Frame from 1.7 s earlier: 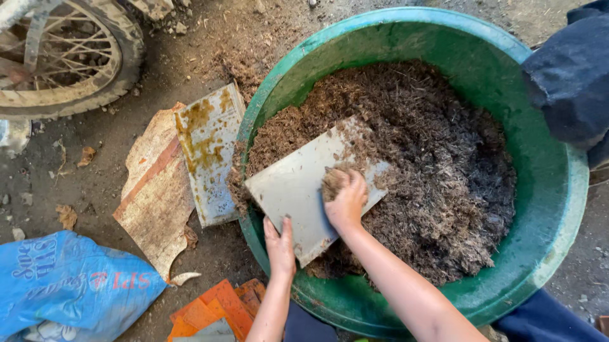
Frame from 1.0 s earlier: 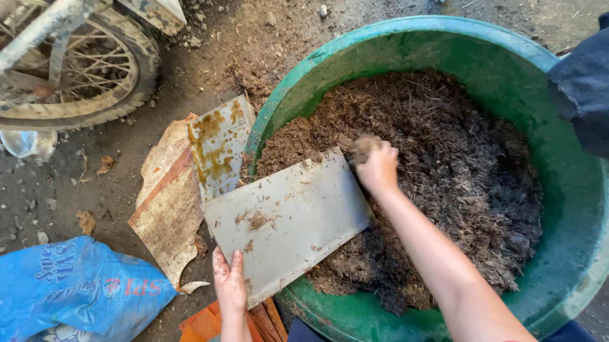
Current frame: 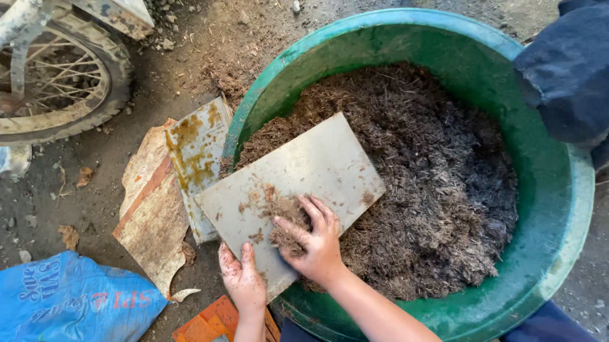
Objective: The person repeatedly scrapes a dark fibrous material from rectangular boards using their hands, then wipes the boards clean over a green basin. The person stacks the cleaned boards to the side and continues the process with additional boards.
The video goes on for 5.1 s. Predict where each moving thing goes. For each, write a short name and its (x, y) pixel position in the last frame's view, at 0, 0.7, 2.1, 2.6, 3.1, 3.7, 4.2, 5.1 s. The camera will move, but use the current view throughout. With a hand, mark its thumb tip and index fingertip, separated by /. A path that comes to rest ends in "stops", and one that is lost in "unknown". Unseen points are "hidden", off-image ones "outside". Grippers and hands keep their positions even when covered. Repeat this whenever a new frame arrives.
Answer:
grey rectangular board: (290, 199) (248, 149) (229, 248) outside outside outside stops
left hand: (245, 248)/(232, 235) (202, 209)/(184, 184) (132, 297)/(116, 269) outside outside (204, 228)/(208, 229) (203, 229)/(207, 230) (181, 221)/(189, 212)
right hand: (286, 237)/(284, 216) (355, 116)/(353, 91) (438, 154)/(439, 121) (432, 132)/(437, 104) (437, 144)/(439, 118) (404, 194)/(397, 172) (276, 161)/(290, 115) (292, 193)/(283, 144)

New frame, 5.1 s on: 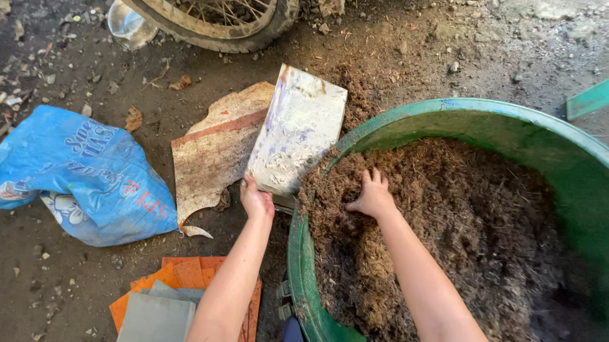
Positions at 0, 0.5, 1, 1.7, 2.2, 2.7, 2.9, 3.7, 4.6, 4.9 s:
grey board with brown stains: (295, 133) (256, 132) (354, 243) (351, 247) (342, 248) (354, 247) (347, 247) (365, 250) (363, 248) (363, 245)
left hand: (243, 171)/(252, 168) (113, 125)/(132, 138) (300, 185)/(302, 195) (287, 219)/(281, 208) (284, 219)/(278, 208) (282, 219)/(276, 208) (283, 219)/(277, 208) (296, 221)/(295, 210) stops
right hand: (346, 211)/(365, 166) (368, 217)/(365, 189) (398, 260)/(412, 246) (408, 228)/(423, 217) (380, 208)/(375, 208) (331, 212)/(329, 197) (404, 211)/(404, 206) (323, 228)/(320, 214) (320, 243)/(319, 230) (334, 288)/(325, 275)

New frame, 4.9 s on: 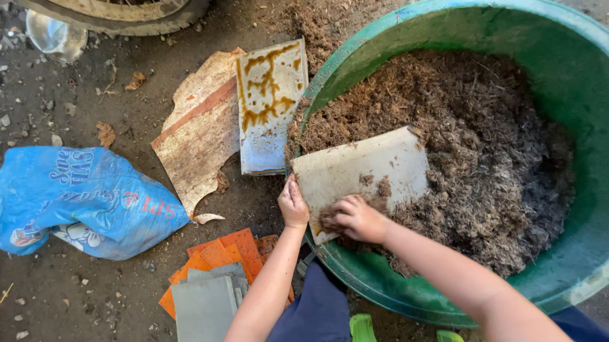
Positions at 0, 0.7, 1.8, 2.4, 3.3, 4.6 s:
grey board with brown stains: (360, 181) (359, 179) (355, 184) (355, 182) (340, 190) (358, 182)
right hand: (347, 227)/(335, 218) (330, 241)/(325, 229) (440, 147)/(460, 117) (439, 169)/(448, 140) (386, 141)/(389, 128) (319, 154)/(321, 134)

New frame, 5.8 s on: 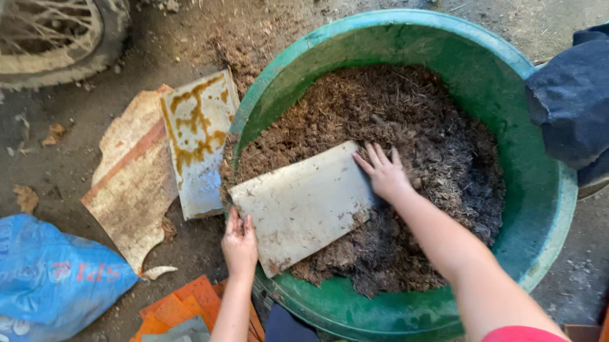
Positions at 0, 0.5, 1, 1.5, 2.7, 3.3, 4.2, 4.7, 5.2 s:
grey board with brown stains: (303, 206) (293, 194) (281, 203) (320, 173) (307, 190) (309, 191) (301, 197) (294, 200) (304, 195)
left hand: (252, 216)/(230, 205) (355, 200)/(358, 200) (347, 201)/(366, 172) (348, 140)/(354, 130) (248, 220)/(248, 208) (256, 221)/(254, 204) (264, 225)/(247, 212) (257, 228)/(241, 215) (248, 230)/(242, 213)
right hand: (376, 172)/(357, 152) (410, 226)/(400, 188) (389, 237)/(364, 222) (388, 235)/(362, 221) (314, 218)/(310, 174) (349, 164)/(349, 145) (342, 130)/(341, 122) (332, 137)/(328, 136) (298, 223)/(299, 221)

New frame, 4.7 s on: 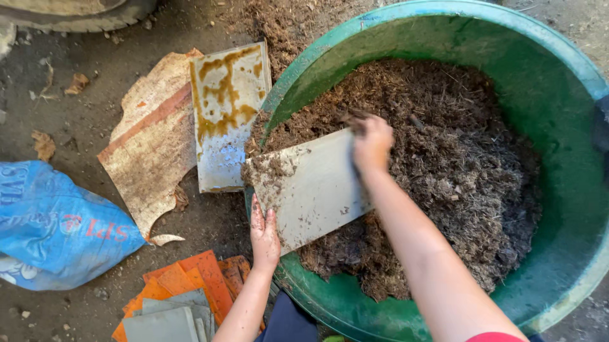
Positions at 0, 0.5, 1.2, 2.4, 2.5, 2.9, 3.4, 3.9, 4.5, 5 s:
grey board with brown stains: (310, 188) (322, 185) (328, 182) (334, 176) (334, 175) (337, 176) (332, 181) (338, 181) (327, 184) (330, 182)
left hand: (270, 210)/(255, 195) (261, 212)/(256, 194) (238, 210)/(267, 185) (251, 206)/(273, 179) (254, 208)/(275, 181) (279, 202)/(276, 183) (285, 199)/(278, 180) (294, 206)/(275, 185) (261, 205)/(265, 184) (244, 207)/(267, 178)
right hand: (360, 129)/(356, 128) (312, 213)/(314, 211) (395, 183)/(410, 157) (282, 227)/(280, 212) (284, 226)/(276, 214) (274, 181)/(272, 173) (335, 134)/(335, 131) (283, 150)/(279, 142) (358, 161)/(357, 157) (331, 231)/(319, 224)

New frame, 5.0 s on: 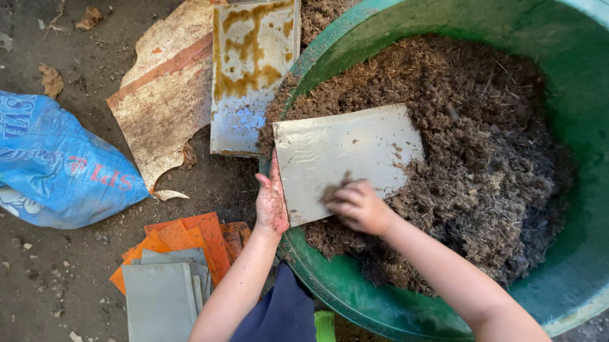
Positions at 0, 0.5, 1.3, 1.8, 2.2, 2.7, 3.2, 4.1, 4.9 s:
grey board with brown stains: (346, 161) (340, 161) (294, 167) (301, 169) (294, 171) (317, 162) (313, 160) (305, 166) (314, 161)
left hand: (254, 174)/(281, 149) (258, 173)/(281, 160) (237, 186)/(231, 179) (241, 188)/(232, 178) (238, 187)/(229, 177) (236, 188)/(229, 180) (248, 183)/(241, 176) (254, 186)/(245, 179) (256, 186)/(247, 178)
right hand: (338, 212)/(328, 203) (361, 184)/(354, 183) (378, 152)/(381, 144) (374, 107)/(375, 97) (350, 122)/(344, 105) (419, 169)/(411, 151) (440, 217)/(431, 188) (354, 158)/(358, 135) (287, 163)/(295, 133)

